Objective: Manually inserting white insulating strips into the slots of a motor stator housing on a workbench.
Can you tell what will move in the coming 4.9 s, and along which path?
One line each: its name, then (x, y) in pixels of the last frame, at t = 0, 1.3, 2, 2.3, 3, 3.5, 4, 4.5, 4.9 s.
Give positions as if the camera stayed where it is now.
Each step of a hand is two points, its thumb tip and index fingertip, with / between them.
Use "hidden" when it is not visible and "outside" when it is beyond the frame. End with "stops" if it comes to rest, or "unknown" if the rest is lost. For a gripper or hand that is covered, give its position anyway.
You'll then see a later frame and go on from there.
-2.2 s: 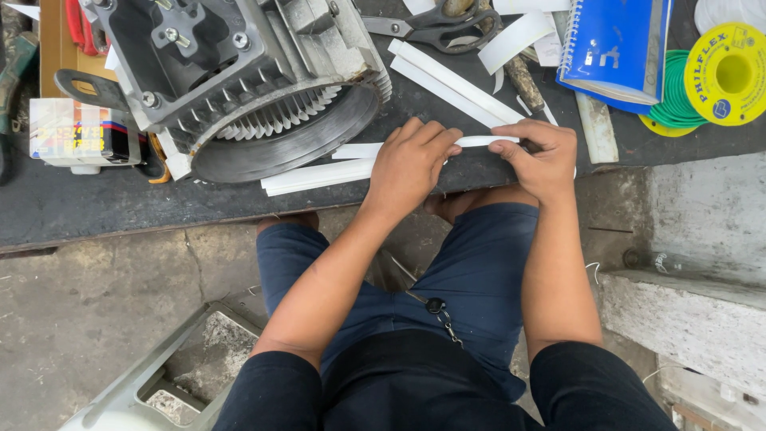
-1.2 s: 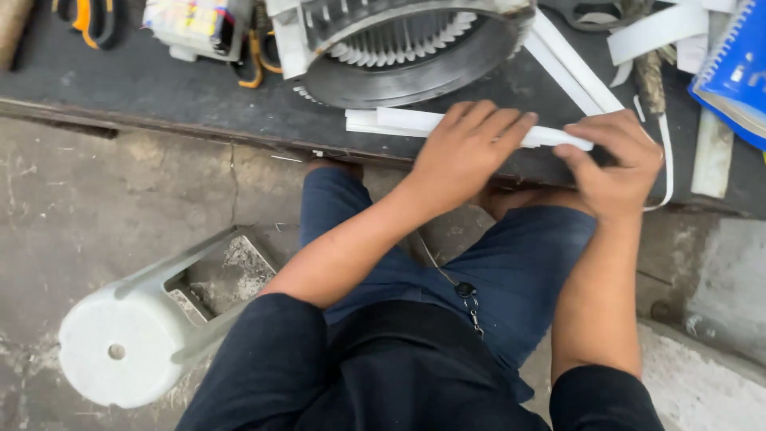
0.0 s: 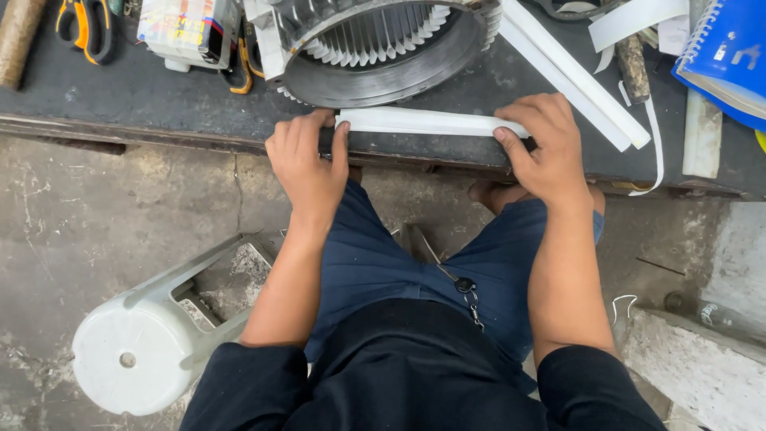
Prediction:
white insulating strip: (565, 86) (556, 69) (552, 120) (577, 123) (588, 117) (594, 118) (585, 117) (560, 119) (557, 116)
left hand: (350, 122)/(337, 123) (510, 97)/(512, 57) (514, 96)/(523, 71) (516, 97)/(518, 90) (522, 109)/(530, 95) (523, 110)/(529, 102) (520, 106)/(526, 96) (529, 117)/(530, 115) (528, 124)/(538, 102)
right hand: (498, 123)/(492, 115) (598, 87)/(598, 81) (590, 131)/(590, 129) (527, 114)/(539, 92) (531, 108)/(533, 106) (531, 108)/(536, 101) (544, 124)/(563, 92) (542, 120)/(543, 122) (556, 124)/(562, 115)

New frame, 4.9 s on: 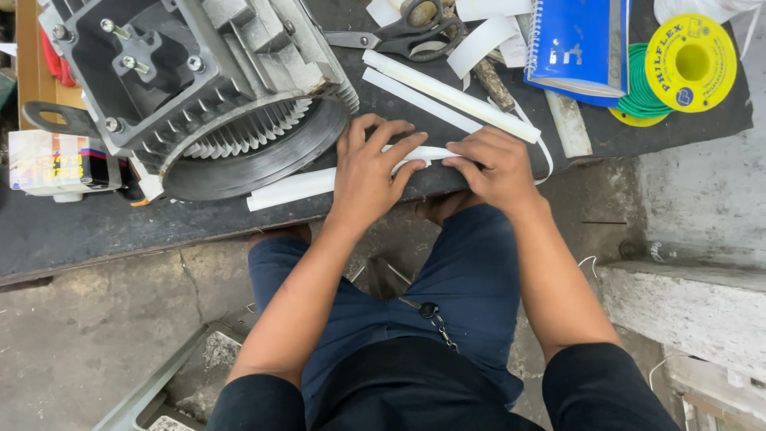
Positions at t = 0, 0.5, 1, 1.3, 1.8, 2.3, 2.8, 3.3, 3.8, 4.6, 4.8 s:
white insulating strip: (436, 153) (432, 149) (419, 148) (414, 153) (412, 152) (412, 148) (407, 149) (409, 153) (404, 156) (343, 175) (345, 175)
left hand: (421, 161)/(422, 140) (412, 151)/(413, 146) (409, 151)/(414, 148) (410, 161)/(418, 141) (407, 157)/(413, 148) (407, 157)/(414, 144) (405, 159)/(412, 143) (410, 165)/(413, 143) (399, 167)/(407, 143) (362, 178)/(363, 159) (358, 176)/(365, 158)
right hand: (444, 154)/(446, 146) (448, 155)/(454, 143) (448, 156)/(454, 139) (435, 152)/(442, 151) (450, 149)/(452, 143) (458, 146)/(469, 122) (471, 140)/(465, 140) (454, 147)/(460, 140) (449, 147)/(454, 137) (409, 158)/(409, 148) (407, 161)/(404, 149)

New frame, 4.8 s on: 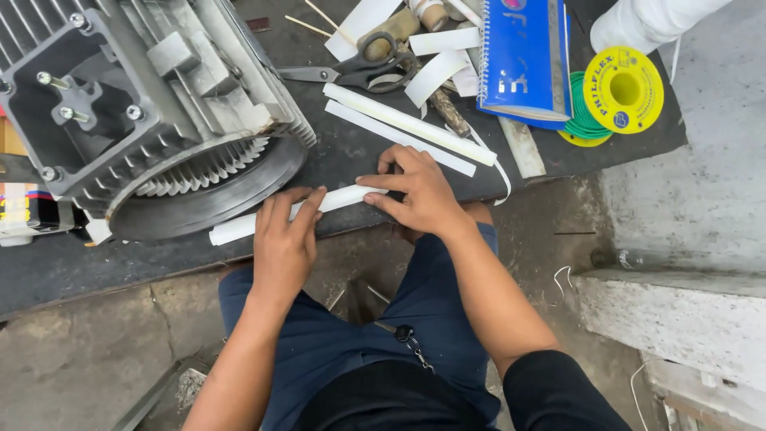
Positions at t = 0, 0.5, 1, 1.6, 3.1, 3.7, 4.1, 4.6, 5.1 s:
white insulating strip: (400, 138) (400, 138) (400, 138) (398, 138) (409, 152) stops
left hand: (316, 210)/(321, 192) (373, 170)/(382, 154) (367, 164)/(371, 144) (373, 155)/(381, 131) (387, 151)/(389, 146) (380, 147)/(384, 137) stops
right hand: (363, 193)/(360, 181) (368, 197)/(369, 191) (416, 145)/(418, 132) (414, 144)/(413, 141) (395, 147)/(392, 144) stops

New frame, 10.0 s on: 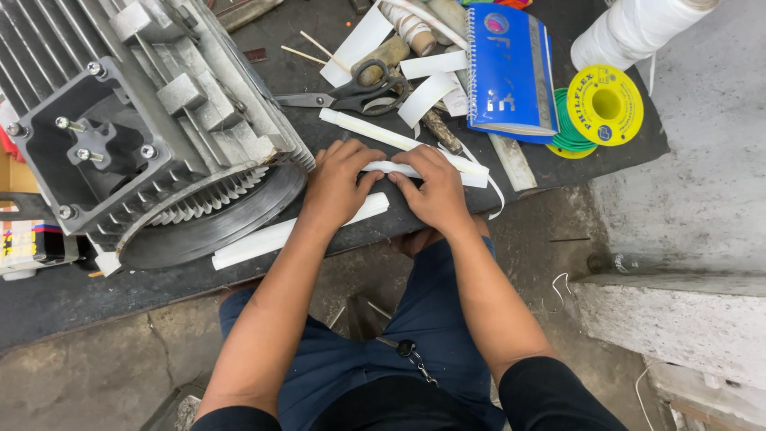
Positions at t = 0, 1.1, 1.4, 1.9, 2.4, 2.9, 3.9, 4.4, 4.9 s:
white insulating strip: (407, 171) (412, 174) (412, 173) (418, 167) (422, 174) stops
left hand: (380, 173)/(383, 158) (383, 175)/(384, 171) (382, 174)/(384, 171) (374, 164)/(378, 154) (378, 176)/(383, 174) (380, 176)/(383, 163) stops

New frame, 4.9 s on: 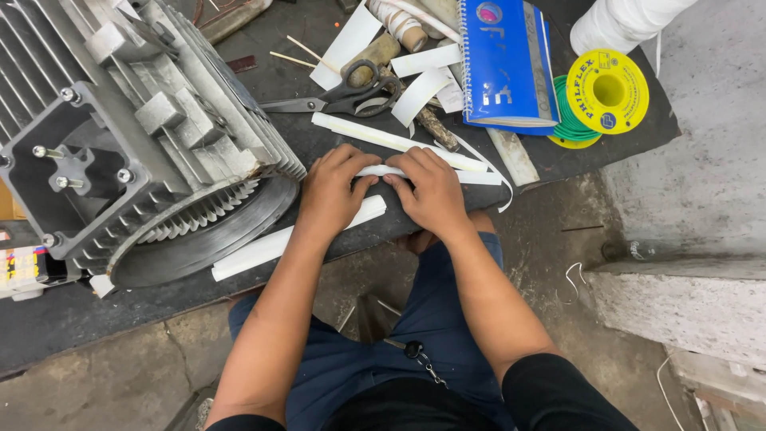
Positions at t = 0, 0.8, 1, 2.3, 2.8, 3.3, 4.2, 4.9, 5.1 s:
left hand: (375, 178)/(380, 163) (375, 178)/(379, 163) (375, 178)/(379, 163) (375, 179)/(380, 162) (375, 179)/(380, 162) (376, 178)/(382, 162) (378, 179)/(382, 162) (414, 241)/(416, 238) (361, 314)/(364, 307)

